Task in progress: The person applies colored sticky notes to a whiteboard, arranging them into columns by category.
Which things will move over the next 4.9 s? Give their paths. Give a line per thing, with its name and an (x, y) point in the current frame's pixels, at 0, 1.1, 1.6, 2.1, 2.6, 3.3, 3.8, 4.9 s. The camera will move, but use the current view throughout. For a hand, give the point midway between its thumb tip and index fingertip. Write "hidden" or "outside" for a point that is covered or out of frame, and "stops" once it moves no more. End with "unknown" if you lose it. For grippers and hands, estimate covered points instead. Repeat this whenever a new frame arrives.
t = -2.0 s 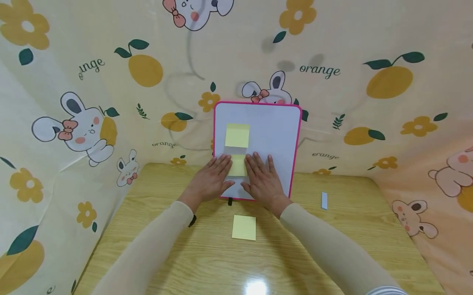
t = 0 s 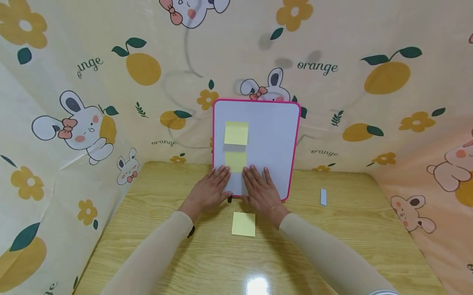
yellow square sticky note pad: (244, 225) (244, 225) (246, 223) (243, 220) (236, 218) (240, 213) stops
left hand: (234, 183) (238, 211) (247, 238) (244, 238) (235, 234) (233, 233) (236, 228) unknown
right hand: (247, 184) (262, 212) (259, 235) (255, 235) (246, 232) (260, 224) (300, 211) unknown

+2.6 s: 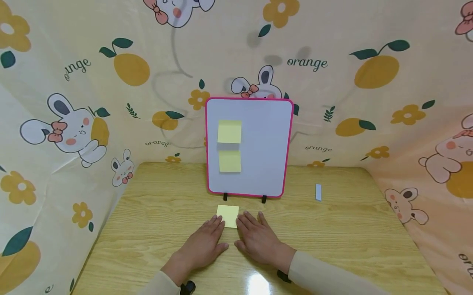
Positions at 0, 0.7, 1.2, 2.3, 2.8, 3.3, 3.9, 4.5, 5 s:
narrow blue sticky note pad: (319, 192) (319, 192) (319, 192) hidden (309, 197) (288, 208) (266, 217) (261, 220) (259, 220)
right hand: (241, 230) (255, 222) (295, 208) unknown

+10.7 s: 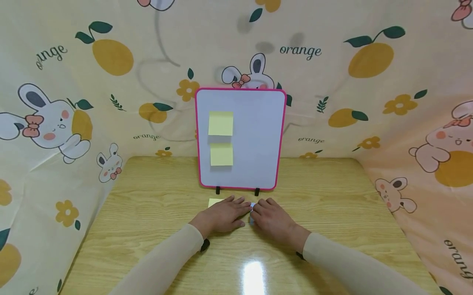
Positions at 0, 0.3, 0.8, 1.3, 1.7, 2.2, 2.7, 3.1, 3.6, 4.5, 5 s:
single blue sticky note strip: hidden hidden hidden hidden (253, 212) (254, 211) (253, 211) (252, 209) (253, 204) (254, 197) (257, 155)
right hand: (258, 219) (259, 219) (262, 217) (262, 215) (263, 214) (262, 215) (259, 212) (261, 204) (262, 196) (263, 188) (266, 155)

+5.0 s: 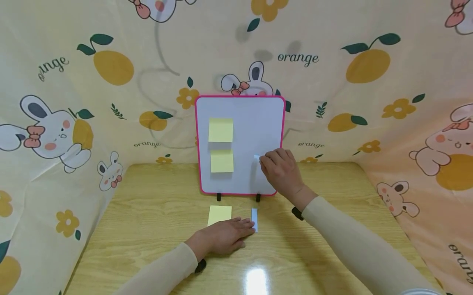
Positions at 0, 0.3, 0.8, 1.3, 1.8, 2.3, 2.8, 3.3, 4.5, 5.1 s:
single blue sticky note strip: (257, 161) (257, 141) (257, 130) stops
right hand: (266, 160) (266, 141) (265, 129) (264, 128) (264, 130) (264, 131) stops

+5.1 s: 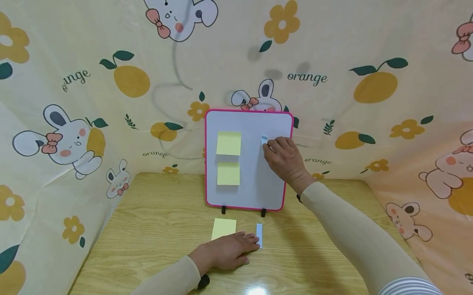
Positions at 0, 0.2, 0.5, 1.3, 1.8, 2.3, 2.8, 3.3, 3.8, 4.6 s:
right hand: (270, 147) (270, 148) (270, 150) (268, 162) stops

